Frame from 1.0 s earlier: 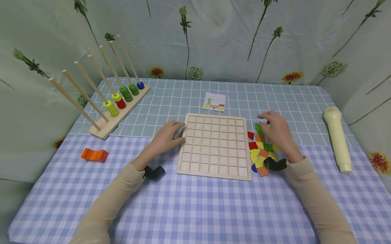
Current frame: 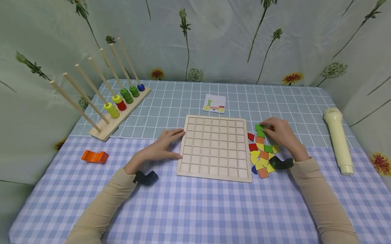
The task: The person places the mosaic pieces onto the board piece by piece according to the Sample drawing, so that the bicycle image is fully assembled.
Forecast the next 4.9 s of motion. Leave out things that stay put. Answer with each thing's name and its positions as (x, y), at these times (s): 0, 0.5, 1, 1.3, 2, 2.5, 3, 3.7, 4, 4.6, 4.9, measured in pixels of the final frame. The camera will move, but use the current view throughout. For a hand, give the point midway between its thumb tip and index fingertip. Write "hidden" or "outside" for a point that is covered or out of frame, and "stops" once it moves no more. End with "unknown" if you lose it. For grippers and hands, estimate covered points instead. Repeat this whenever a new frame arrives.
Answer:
green square tile: (259, 128) (256, 127) (255, 125) (256, 124) (247, 125) (229, 127) (214, 129) (203, 134) (201, 135) stops
right hand: (261, 127) (258, 127) (256, 126) (257, 125) (248, 126) (229, 127) (213, 130) (202, 134) (199, 135) (197, 134) (209, 132)

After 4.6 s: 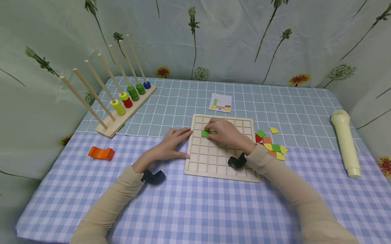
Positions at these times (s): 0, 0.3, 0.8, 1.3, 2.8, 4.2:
green square tile: (261, 134) (261, 134) (261, 134) (261, 134) (261, 131) (218, 141)
right hand: (204, 133) (215, 131) (242, 130) (260, 130) (262, 132) (218, 141)

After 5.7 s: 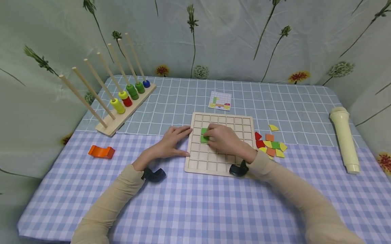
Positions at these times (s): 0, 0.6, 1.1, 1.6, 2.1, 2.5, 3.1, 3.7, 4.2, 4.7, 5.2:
green square tile: (276, 145) (276, 145) (276, 145) (276, 144) (276, 145) (276, 145) (264, 142) (243, 143) (225, 144) (213, 146) (206, 148)
right hand: (204, 139) (233, 138) (262, 140) (274, 144) (275, 145) (276, 147) (265, 142) (243, 144) (224, 146) (211, 147) (205, 149)

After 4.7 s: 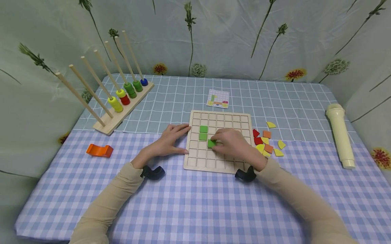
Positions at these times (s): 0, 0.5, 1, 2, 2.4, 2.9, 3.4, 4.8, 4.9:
green square tile: (211, 144) (205, 146) stops
yellow quarter-circle tile: (271, 125) (271, 125) (271, 125) (271, 125) (271, 125) (271, 125) (270, 125) (251, 126) (248, 126)
right hand: (210, 144) (204, 147) (200, 145) (224, 141) (246, 138) (268, 131) (271, 126) (252, 125) (249, 125)

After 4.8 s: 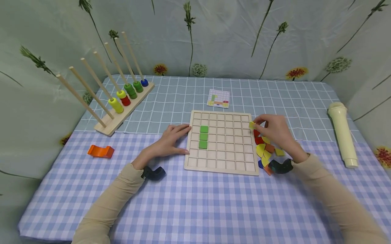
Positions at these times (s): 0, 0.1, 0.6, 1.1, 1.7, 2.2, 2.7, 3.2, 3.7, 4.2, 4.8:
yellow quarter-circle tile: (252, 125) (248, 126) (229, 127) (216, 129) (211, 130) stops
right hand: (253, 125) (249, 125) (229, 126) (216, 128) (211, 129) (212, 129) (234, 128) (257, 135) (264, 140) stops

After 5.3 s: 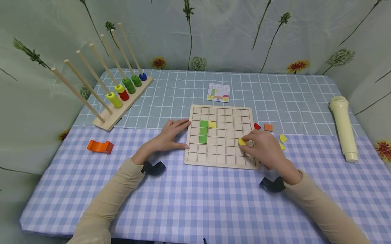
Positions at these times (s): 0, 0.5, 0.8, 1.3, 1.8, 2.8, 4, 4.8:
yellow quarter-circle tile: (242, 142) (219, 149) (209, 154) (195, 157) stops
right hand: (241, 144) (217, 150) (206, 154) (193, 159) (191, 158) (213, 150) (261, 142) (261, 144)

